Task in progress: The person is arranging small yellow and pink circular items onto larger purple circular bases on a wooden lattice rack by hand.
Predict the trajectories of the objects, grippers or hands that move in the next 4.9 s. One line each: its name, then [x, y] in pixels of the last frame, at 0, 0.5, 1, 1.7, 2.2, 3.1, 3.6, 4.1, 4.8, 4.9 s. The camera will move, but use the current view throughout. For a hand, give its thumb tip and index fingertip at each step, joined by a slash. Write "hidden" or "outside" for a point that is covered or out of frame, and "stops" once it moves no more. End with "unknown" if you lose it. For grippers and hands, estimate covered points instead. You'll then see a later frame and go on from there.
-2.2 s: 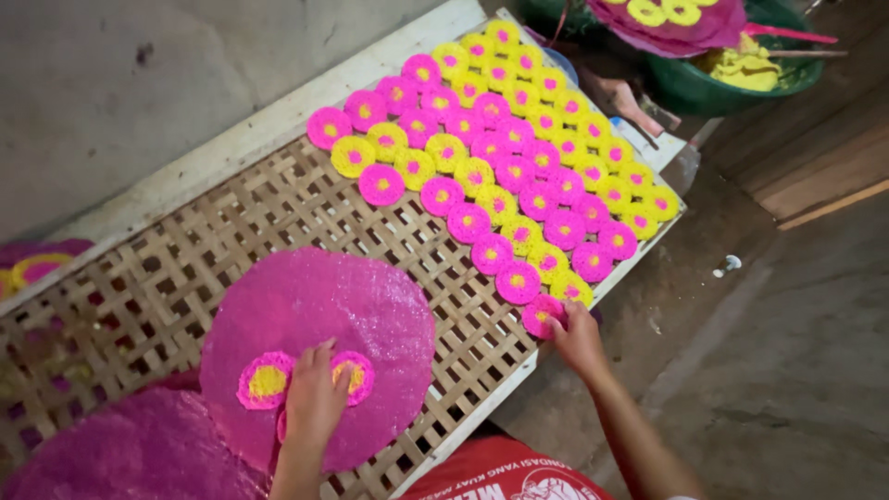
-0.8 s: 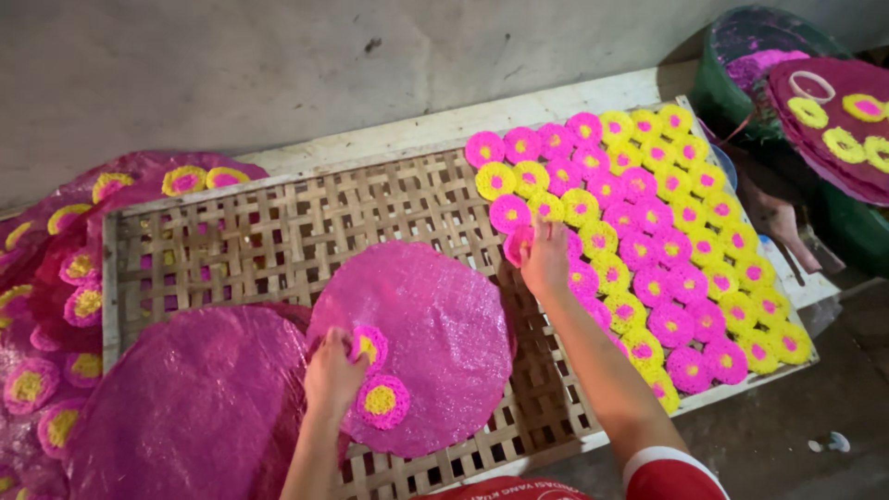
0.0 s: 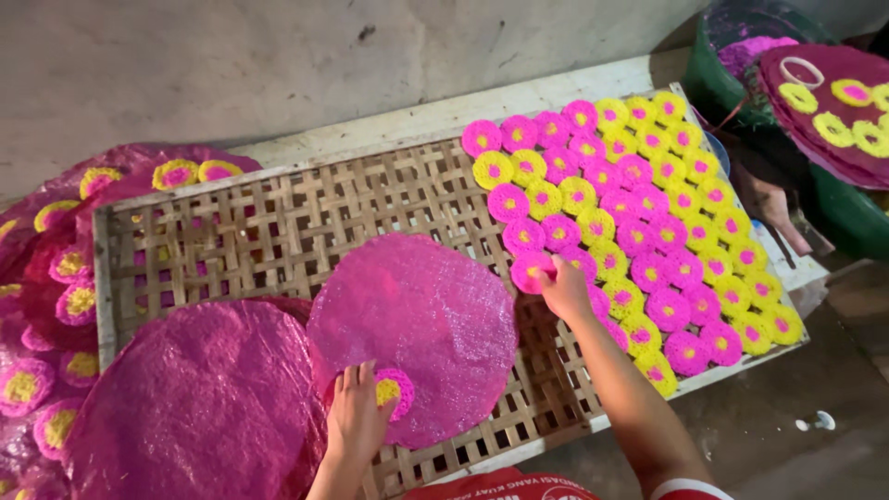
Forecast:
round purple plastic sheet: [413, 337] [422, 328] [420, 331] [319, 395] [155, 459] outside outside outside outside outside
pink cracker with yellow center: [390, 394] [422, 386] [540, 314] [553, 326] [510, 329] [510, 329] hidden hidden hidden hidden
left hand: [394, 401]/[372, 361] [427, 395]/[416, 388] [357, 350]/[322, 324] [209, 418]/[183, 410] outside outside outside outside outside outside
right hand: [534, 271]/[544, 261] [451, 374]/[449, 378] [543, 316]/[548, 300] [559, 323]/[570, 300] [311, 391]/[325, 341] outside [97, 336]/[119, 321] outside outside outside

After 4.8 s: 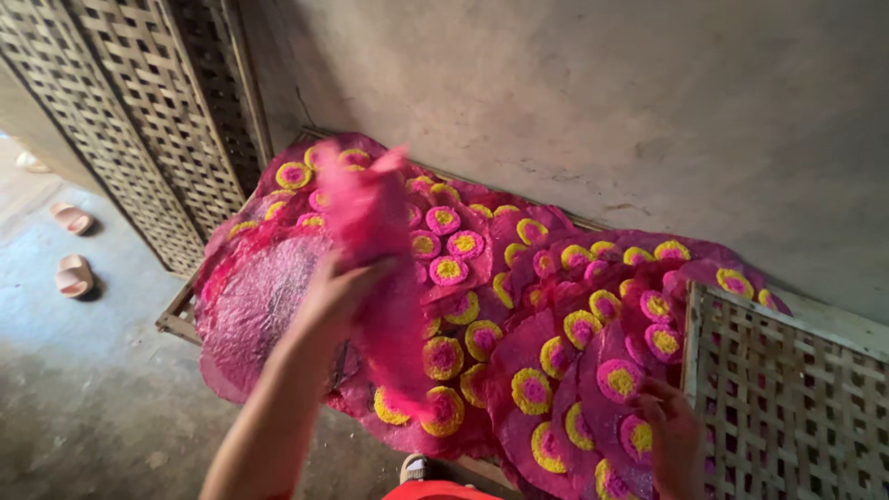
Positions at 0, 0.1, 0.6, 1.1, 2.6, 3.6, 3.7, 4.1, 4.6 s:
round purple plastic sheet: [378, 264] [465, 264] [417, 302] [311, 320] [521, 356] stops
purple sheet bearing pink crackers: [442, 247] [442, 247] [442, 247] [442, 247] [349, 208] [313, 209] [314, 204] [347, 237] [421, 268]
left hand: [386, 265]/[389, 254] [473, 257]/[468, 237] [314, 279]/[317, 264] [218, 335]/[198, 328] [302, 183]/[305, 178] [271, 200]/[265, 192] [270, 197]/[266, 188] [311, 204]/[307, 192] [391, 210]/[400, 207]
right hand: [649, 393]/[648, 382] [660, 392]/[658, 376] [499, 332]/[501, 316] [348, 267]/[365, 249] [446, 218]/[458, 214] [388, 191]/[395, 187] [387, 186]/[395, 180] [419, 220]/[423, 225] [519, 275]/[526, 275]

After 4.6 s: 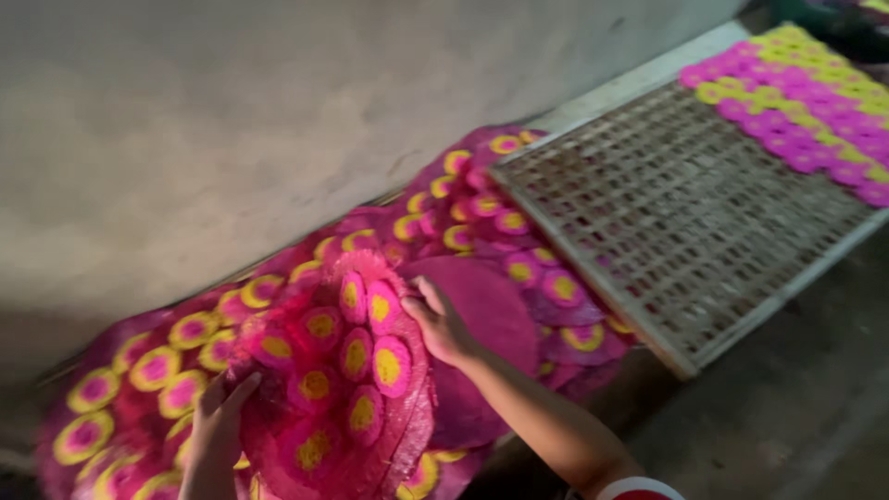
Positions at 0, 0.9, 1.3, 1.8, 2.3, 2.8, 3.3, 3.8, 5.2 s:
purple sheet bearing pink crackers: [338, 382] [705, 211] [711, 206] stops
pink cracker with yellow center: [382, 307] [382, 307] [756, 179] [753, 178] [827, 158] [865, 135] stops
pink cracker with yellow center: [353, 296] [353, 296] [353, 296] [353, 296] [769, 142] [865, 94] outside outside hidden
pink cracker with yellow center: [356, 356] [356, 356] [356, 356] [356, 356] [356, 356] [356, 356] [356, 356] [798, 149] [728, 47]
pink cracker with yellow center: [321, 325] [321, 325] [321, 325] [321, 325] [321, 325] [321, 325] [321, 325] [321, 325] [728, 148]
left hand: [257, 378]/[260, 366] [652, 188]/[630, 178] [700, 198]/[690, 184] [727, 172]/[715, 158] [707, 173]/[695, 168] [792, 144]/[781, 146] [781, 201]/[759, 181] [772, 213]/[761, 199] [703, 171]/[687, 174]
right hand: [409, 300]/[410, 293] [786, 192]/[792, 184] [733, 200]/[741, 181] [741, 194]/[741, 185] [818, 166]/[815, 160] [845, 151]/[846, 142] [858, 181]/[852, 171] [867, 167]/[866, 159] [693, 71]/[692, 61]

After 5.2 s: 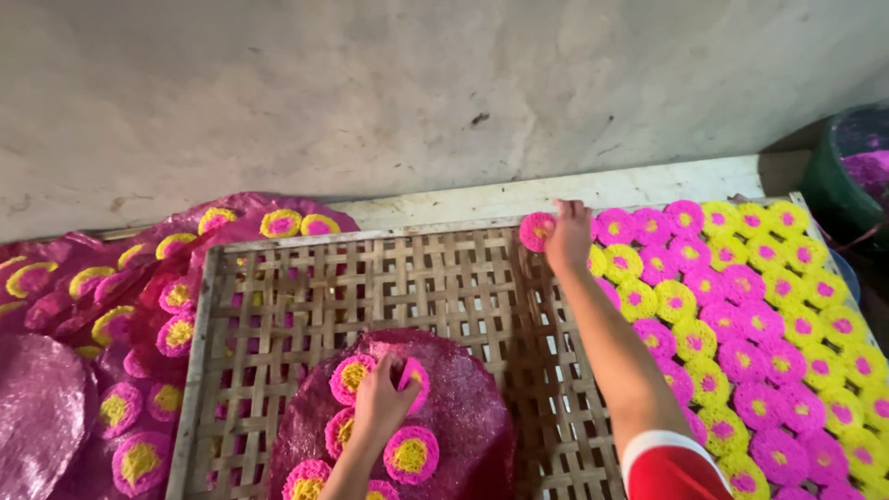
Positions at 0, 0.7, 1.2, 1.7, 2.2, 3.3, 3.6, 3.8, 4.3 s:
purple sheet bearing pink crackers: [393, 424] [393, 424] [393, 424] [393, 424] [393, 424] [393, 424] [393, 424] [417, 441] [450, 427]
pink cracker with yellow center: [410, 382] [547, 261] stops
pink cracker with yellow center: [354, 378] [354, 378] [418, 339] [549, 291] [554, 299] stops
pink cracker with yellow center: [344, 433] [344, 433] [344, 433] [344, 433] [427, 376] [565, 332] stops
pink cracker with yellow center: [411, 454] [411, 454] [411, 454] [411, 454] [411, 454] [506, 435] [573, 373] [576, 369] [578, 378]
pink cracker with yellow center: [308, 485] [308, 485] [308, 485] [308, 485] [308, 485] [308, 485] [308, 485] [308, 485] [390, 423]
left hand: [416, 381]/[405, 372] [350, 397]/[324, 388] [425, 354]/[401, 335] [363, 405]/[336, 383] [432, 376]/[419, 365] [499, 467]/[480, 442] [350, 432]/[317, 406] [339, 435]/[314, 409] [367, 418]/[373, 418]
right hand: [546, 228]/[549, 214] [553, 258]/[559, 243] [441, 347]/[437, 342] [562, 288]/[565, 276] [447, 388]/[447, 373] [517, 435]/[509, 420] [577, 374]/[585, 359] [582, 366]/[590, 349] [397, 434]/[407, 417]

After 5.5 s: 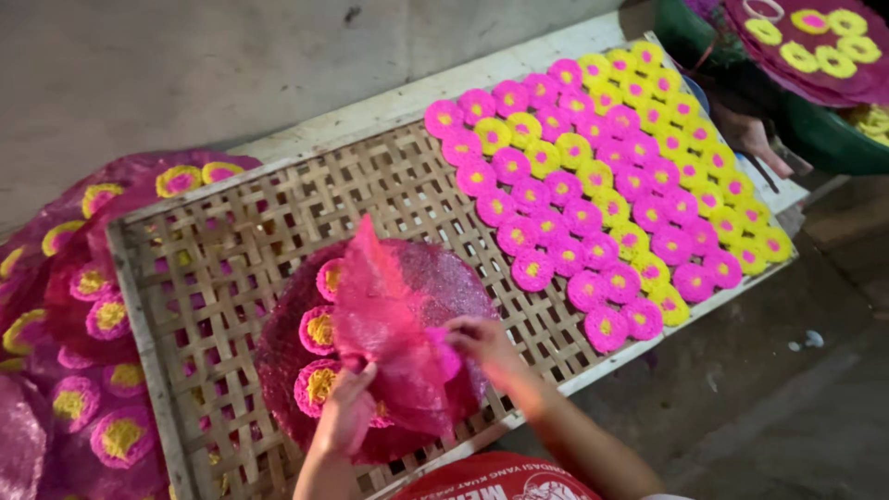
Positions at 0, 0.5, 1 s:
purple sheet bearing pink crackers: [396, 333] [366, 350] [291, 371]
pink cracker with yellow center: [442, 350] [548, 303] [533, 311]
left hand: [368, 368]/[376, 350] [279, 386]/[278, 370] [178, 426]/[152, 389]
right hand: [445, 342]/[439, 336] [559, 293]/[559, 283] [539, 292]/[541, 275]

